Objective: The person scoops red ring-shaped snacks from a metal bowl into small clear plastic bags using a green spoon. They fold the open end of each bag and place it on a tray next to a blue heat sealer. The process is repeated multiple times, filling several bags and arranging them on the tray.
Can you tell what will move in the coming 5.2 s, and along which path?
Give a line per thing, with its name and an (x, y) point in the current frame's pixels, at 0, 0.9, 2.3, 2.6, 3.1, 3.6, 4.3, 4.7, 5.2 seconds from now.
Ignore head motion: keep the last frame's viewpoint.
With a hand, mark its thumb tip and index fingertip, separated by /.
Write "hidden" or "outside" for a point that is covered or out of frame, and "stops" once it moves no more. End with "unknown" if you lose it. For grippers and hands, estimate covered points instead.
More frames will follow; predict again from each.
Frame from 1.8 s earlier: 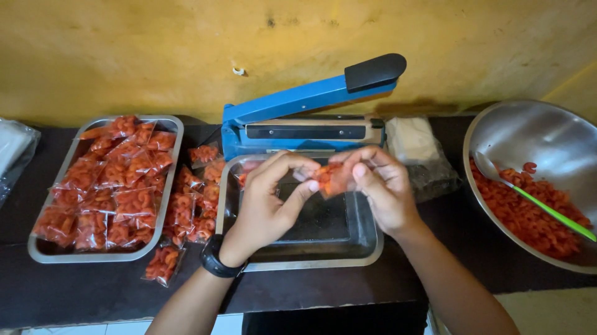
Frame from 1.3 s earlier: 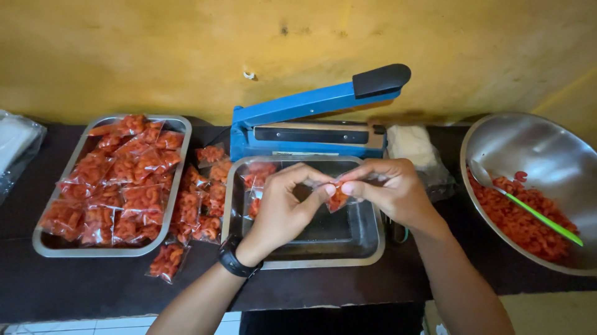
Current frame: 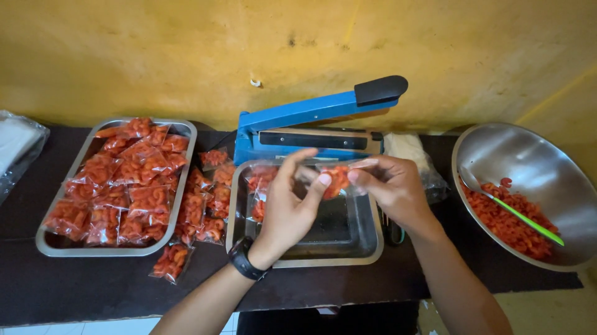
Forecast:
small clear bag of red snacks: (336, 180) (331, 175) (325, 176) (326, 176) (328, 183) (326, 190) (334, 188) (324, 174) (328, 180)
left hand: (325, 177)/(316, 150) (322, 175)/(325, 174) (335, 183)/(324, 172) (338, 186)/(324, 180) (331, 187)/(321, 183) (331, 183)/(329, 166) (334, 186)/(328, 168) (321, 171)/(313, 156) (325, 177)/(318, 161)
right hand: (349, 173)/(349, 169) (331, 181)/(329, 168) (332, 191)/(336, 184) (334, 187)/(336, 182) (335, 188)/(336, 188) (345, 184)/(342, 182) (351, 173)/(347, 183) (332, 187)/(332, 203) (350, 185)/(343, 200)

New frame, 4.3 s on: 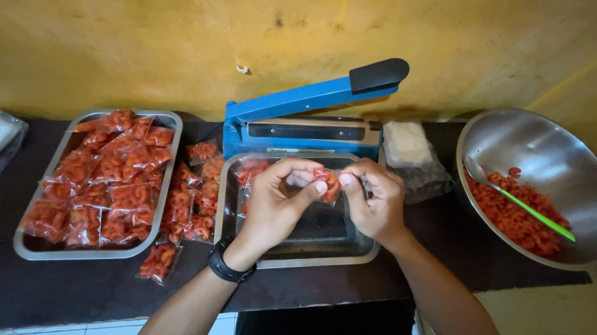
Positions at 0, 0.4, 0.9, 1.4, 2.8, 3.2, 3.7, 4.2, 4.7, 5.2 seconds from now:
small clear bag of red snacks: (326, 185) (316, 171) (320, 177) (329, 186) (327, 183) (320, 176) (319, 176) (332, 192) (331, 188) (327, 167)
left hand: (327, 184)/(320, 164) (312, 168)/(304, 151) (317, 174)/(308, 157) (326, 183)/(318, 165) (324, 179)/(316, 164) (317, 176)/(308, 160) (316, 176)/(306, 161) (333, 189)/(326, 173) (325, 182)/(315, 153) (331, 186)/(330, 165)
right hand: (345, 170)/(341, 180) (324, 184)/(325, 202) (345, 181)/(337, 198) (376, 159)/(367, 174) (338, 181)/(346, 202) (339, 182)/(338, 201) (336, 183)/(342, 204) (348, 173)/(345, 184) (352, 179)/(346, 150) (336, 179)/(343, 156)

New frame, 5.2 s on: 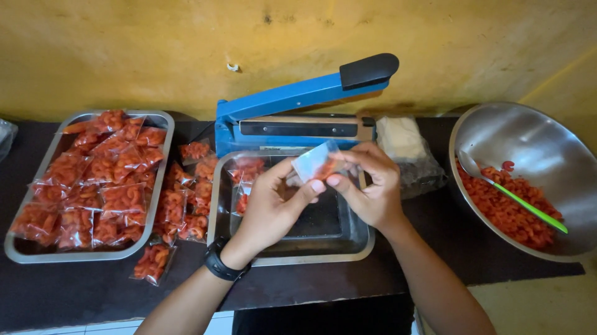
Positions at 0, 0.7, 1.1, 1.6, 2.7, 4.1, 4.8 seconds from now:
small clear bag of red snacks: (319, 164) (323, 163) (318, 164) (288, 193) (247, 199) stops
left hand: (322, 183)/(321, 162) (309, 172)/(308, 159) (308, 172)/(302, 162) (251, 183)/(251, 172) (261, 253)/(252, 236) (263, 255)/(252, 232) (267, 257)/(254, 228)
right hand: (328, 175)/(334, 152) (334, 168)/(329, 167) (332, 171)/(328, 167) (302, 194)/(303, 191) (274, 214)/(277, 194) (268, 199)/(263, 185) (272, 224)/(264, 217)

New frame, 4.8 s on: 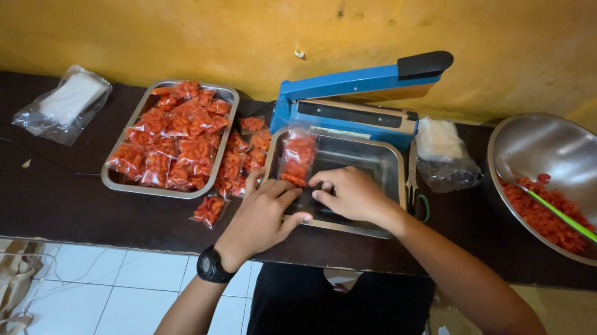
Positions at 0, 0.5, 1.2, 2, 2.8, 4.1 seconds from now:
left hand: (311, 217)/(301, 193) (315, 216)/(303, 188) (318, 217)/(308, 185) (441, 193)/(425, 198) (429, 184)/(444, 166) (586, 163)/(582, 166)
right hand: (317, 192)/(309, 186) (332, 193)/(323, 189) (332, 200)/(323, 194) (447, 191)/(442, 179) (437, 177)/(434, 173) (586, 190)/(590, 180)

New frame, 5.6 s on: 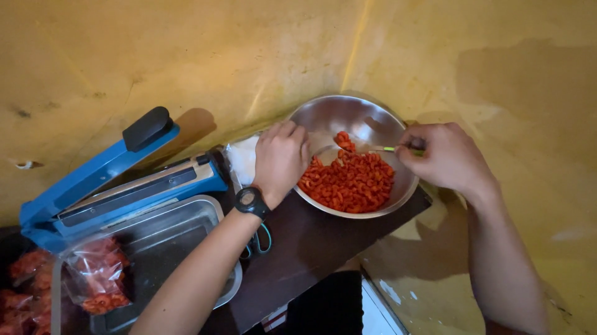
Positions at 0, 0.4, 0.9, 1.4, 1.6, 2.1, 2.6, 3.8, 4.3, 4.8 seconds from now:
small clear plastic bag: (317, 149) (319, 149) (321, 143) (327, 146) (330, 148) (337, 153) (334, 152) (322, 135) stops
green-handled metal spoon: (378, 148) (373, 150) (378, 151) (371, 150) (371, 147) (367, 144) (374, 135) (351, 165) stops
left hand: (306, 144)/(301, 143) (307, 142)/(307, 141) (306, 142)/(307, 138) (318, 150)/(315, 144) (322, 162)/(319, 146) (340, 172)/(339, 112) (330, 160)/(328, 103) (323, 133)/(320, 130) (331, 155)/(326, 118) (334, 156)/(328, 123)
right hand: (399, 151)/(400, 147) (389, 150)/(391, 151) (397, 152)/(400, 153) (386, 148)/(388, 150) (385, 149)/(389, 150) (384, 149)/(389, 150) (391, 142)/(395, 143) (363, 165)/(362, 162) stops

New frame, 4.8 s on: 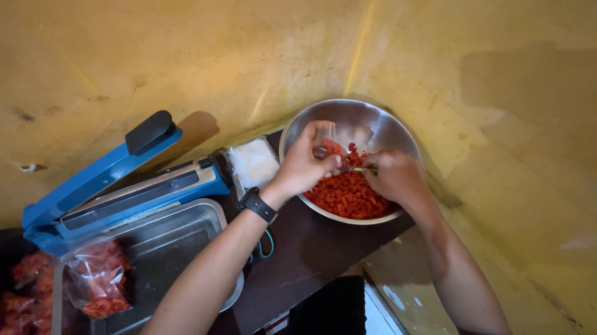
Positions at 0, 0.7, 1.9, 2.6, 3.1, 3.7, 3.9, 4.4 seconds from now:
small clear plastic bag: (326, 144) (326, 142) (338, 152) (342, 157) (346, 167) (343, 167) (341, 163) (332, 152)
green-handled metal spoon: (355, 168) (353, 170) (384, 136) (389, 146) (388, 152) (377, 154) (373, 156) (388, 135)
left hand: (338, 161)/(332, 128) (335, 154)/(328, 122) (343, 169)/(343, 153) (340, 170)/(342, 157) (344, 168)/(344, 168) (345, 166)/(339, 164) (355, 173)/(341, 170) (341, 153)/(338, 149)
right hand: (365, 172)/(365, 169) (361, 168)/(364, 165) (397, 141)/(397, 135) (407, 151)/(405, 144) (401, 154)/(396, 149) (395, 158)/(393, 152) (389, 159)/(397, 161) (402, 145)/(406, 142)

